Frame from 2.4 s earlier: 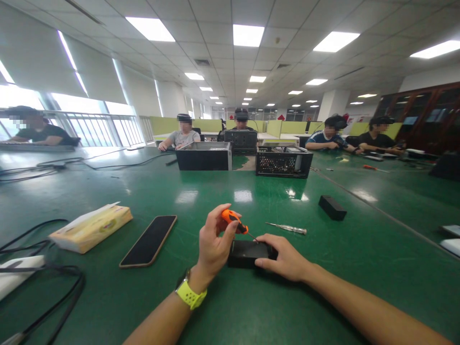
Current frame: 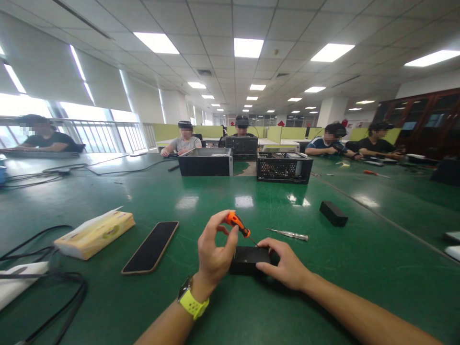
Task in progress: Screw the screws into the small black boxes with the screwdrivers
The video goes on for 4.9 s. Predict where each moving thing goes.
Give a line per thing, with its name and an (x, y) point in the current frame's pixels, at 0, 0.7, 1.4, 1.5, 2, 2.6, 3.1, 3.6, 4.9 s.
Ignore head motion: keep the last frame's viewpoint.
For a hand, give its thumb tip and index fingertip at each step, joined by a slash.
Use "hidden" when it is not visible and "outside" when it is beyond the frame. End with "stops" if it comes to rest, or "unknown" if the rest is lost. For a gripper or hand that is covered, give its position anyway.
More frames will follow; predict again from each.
orange and black screwdriver: (241, 228) (243, 228) (242, 233) (242, 234) (243, 233) (242, 228) (225, 227) (231, 230) (230, 231)
left hand: (234, 228)/(230, 213) (243, 231)/(234, 210) (239, 231)/(233, 213) (237, 231)/(232, 212) (238, 228)/(234, 211) (239, 226)/(229, 209) (220, 219)/(212, 199) (227, 225)/(220, 204) (226, 224)/(220, 204)

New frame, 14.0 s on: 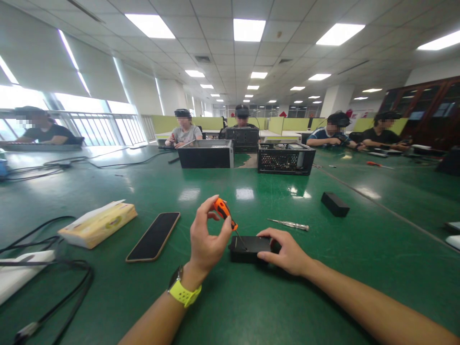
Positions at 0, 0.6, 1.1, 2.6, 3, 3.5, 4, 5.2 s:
orange and black screwdriver: (230, 219) (229, 219) (232, 219) (232, 242) stops
thin clear-handled screwdriver: (291, 224) (291, 224) (291, 224) (291, 224) (292, 210) (290, 232) (290, 232) (287, 225)
left hand: (228, 218)/(217, 197) (227, 218)/(215, 196) (227, 216)/(219, 195) (248, 257)/(245, 240) stops
right hand: (259, 257)/(256, 241) (258, 253)/(257, 240) (259, 253)/(256, 241) (278, 226)/(278, 216) (301, 213)/(304, 219) (301, 220)/(304, 228) (299, 229)/(299, 232) (296, 230)/(299, 232)

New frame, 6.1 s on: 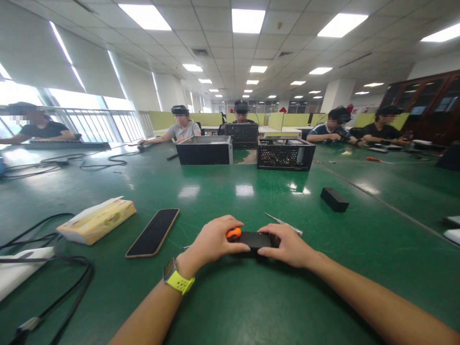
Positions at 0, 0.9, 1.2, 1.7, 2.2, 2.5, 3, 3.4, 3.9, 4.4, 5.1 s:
orange and black screwdriver: (230, 235) (228, 232) (227, 233) (227, 232) (230, 236) (231, 238) (232, 239) (232, 240) (225, 226) (230, 218) (242, 225)
small black box: (254, 242) (302, 194) stops
small black box: (334, 199) (334, 199) (332, 199) (297, 192) (252, 242) (255, 244) (256, 246) stops
left hand: (249, 250)/(244, 229) (243, 235)/(241, 228) (243, 236)/(240, 229) (243, 234)/(242, 219) (247, 248)/(242, 234) (250, 250)/(246, 234) (251, 253)/(247, 237) (251, 254)/(247, 238) (237, 228)/(243, 219) (228, 224)/(228, 210) (236, 228)/(238, 216)
right hand: (259, 255)/(256, 238) (316, 195)/(325, 187) (328, 201)/(345, 203) (304, 198)/(305, 192) (263, 256)/(263, 239) (265, 260)/(261, 239) (267, 261)/(262, 240) (268, 258)/(262, 238) (269, 260)/(261, 235) (269, 258)/(263, 237) (268, 253)/(263, 236)

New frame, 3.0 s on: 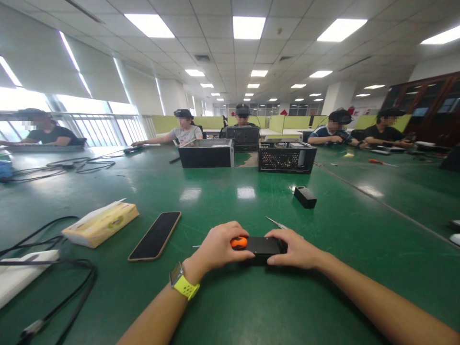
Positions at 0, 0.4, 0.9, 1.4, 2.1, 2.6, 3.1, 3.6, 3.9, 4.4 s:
orange and black screwdriver: (234, 242) (235, 243) (227, 229) (233, 222) (245, 229) (247, 230) (267, 211) stops
left hand: (253, 257)/(249, 240) (254, 257)/(249, 241) (239, 231)/(245, 223) (231, 228)/(231, 213) (239, 231)/(240, 219) (244, 232)/(244, 219) (274, 213)/(269, 199) (274, 202)/(272, 190) (272, 201)/(276, 190) (272, 201)/(277, 188)
right hand: (269, 265)/(264, 244) (270, 262)/(264, 241) (272, 264)/(263, 238) (272, 262)/(265, 241) (271, 257)/(265, 240) stops

